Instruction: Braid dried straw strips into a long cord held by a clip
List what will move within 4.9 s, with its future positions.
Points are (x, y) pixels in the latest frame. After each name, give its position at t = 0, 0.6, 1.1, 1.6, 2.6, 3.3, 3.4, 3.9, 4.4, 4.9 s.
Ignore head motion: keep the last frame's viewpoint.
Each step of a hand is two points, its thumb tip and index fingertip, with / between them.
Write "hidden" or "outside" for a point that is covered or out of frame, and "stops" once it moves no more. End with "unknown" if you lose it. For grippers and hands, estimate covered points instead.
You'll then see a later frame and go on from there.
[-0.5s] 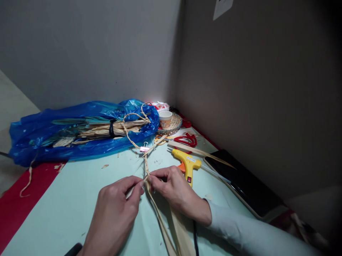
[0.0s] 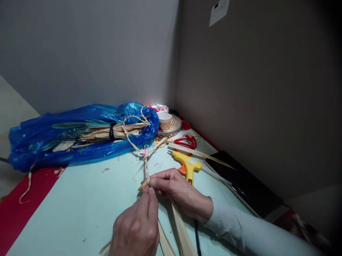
left hand: (148, 208)/(154, 191) (154, 182)/(155, 189) (154, 185)/(154, 196) (157, 183)/(158, 191) (151, 183)/(153, 182) (152, 188)/(146, 184) (151, 188)/(149, 188) (154, 193)/(149, 212) (139, 182)/(140, 193) (155, 184)/(152, 193)
right hand: (149, 183)/(147, 195) (152, 183)/(147, 197) (155, 187)/(159, 194) (160, 196)/(159, 198) (148, 192)/(151, 188) (150, 186)/(153, 196) (151, 185)/(152, 195) (151, 186)/(151, 197) (151, 185)/(150, 197) (155, 188)/(151, 199)

